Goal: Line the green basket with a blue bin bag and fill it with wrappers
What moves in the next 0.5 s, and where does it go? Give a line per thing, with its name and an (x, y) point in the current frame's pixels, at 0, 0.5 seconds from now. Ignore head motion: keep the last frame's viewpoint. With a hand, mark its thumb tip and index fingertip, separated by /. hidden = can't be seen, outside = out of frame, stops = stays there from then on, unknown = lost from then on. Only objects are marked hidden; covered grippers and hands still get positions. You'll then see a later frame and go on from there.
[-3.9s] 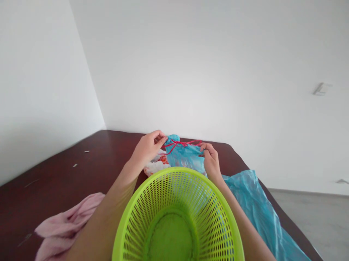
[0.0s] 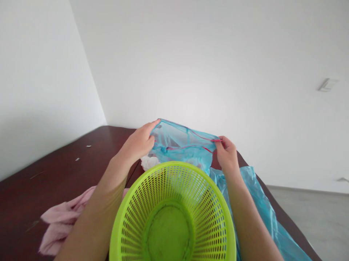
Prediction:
blue drawstring bin bag: (183, 146) (190, 143)
left hand: (152, 137)/(162, 121) (162, 133)/(152, 109)
right hand: (214, 139)/(212, 143) (229, 136)/(229, 138)

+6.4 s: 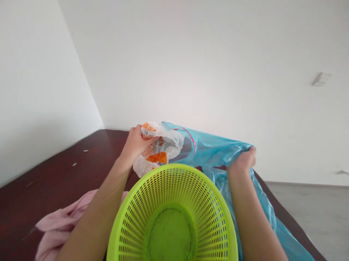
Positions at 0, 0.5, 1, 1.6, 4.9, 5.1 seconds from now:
blue drawstring bin bag: (212, 149) (227, 154) (225, 153) (214, 153) hidden hidden
white and orange plastic wrapper: (162, 144) (164, 151) (171, 151) (186, 151) stops
left hand: (157, 137)/(146, 132) (158, 153)/(161, 148) (169, 162)/(171, 154) (145, 141)/(152, 137) unknown
right hand: (253, 144)/(243, 143) (270, 146)/(268, 138) (254, 139)/(250, 138) (224, 134)/(221, 134) unknown

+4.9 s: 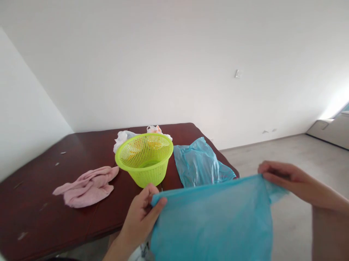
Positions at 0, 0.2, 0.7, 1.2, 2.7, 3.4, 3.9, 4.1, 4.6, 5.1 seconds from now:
blue drawstring bin bag: (214, 221) (228, 192) (210, 175) (209, 171) (205, 164) stops
left hand: (163, 196)/(154, 205) (186, 170)/(182, 170) (205, 177)/(203, 161) (191, 176)/(191, 170) (195, 203)/(195, 183) (195, 203)/(193, 181) (195, 202)/(186, 181) (195, 202)/(190, 179) stops
right hand: (261, 176)/(262, 180) (227, 131)/(229, 135) (205, 134)/(206, 135) (202, 164)/(202, 154) (195, 159)/(196, 153) stops

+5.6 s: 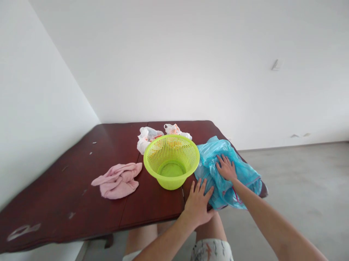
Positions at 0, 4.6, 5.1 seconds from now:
blue drawstring bin bag: (227, 172) (163, 251) (174, 259)
left hand: (219, 210)/(215, 187) (178, 229)/(173, 247) (169, 256)/(170, 238)
right hand: (217, 163)/(218, 156) outside (185, 227)/(191, 235)

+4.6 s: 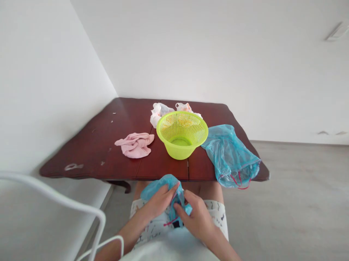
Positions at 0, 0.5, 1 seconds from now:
blue drawstring bin bag: (168, 196) (176, 201) (178, 212)
left hand: (181, 185)/(176, 196) (173, 197)/(175, 189) (169, 181)/(169, 183)
right hand: (175, 207)/(180, 207) (188, 182)/(191, 190) (187, 208)/(188, 201)

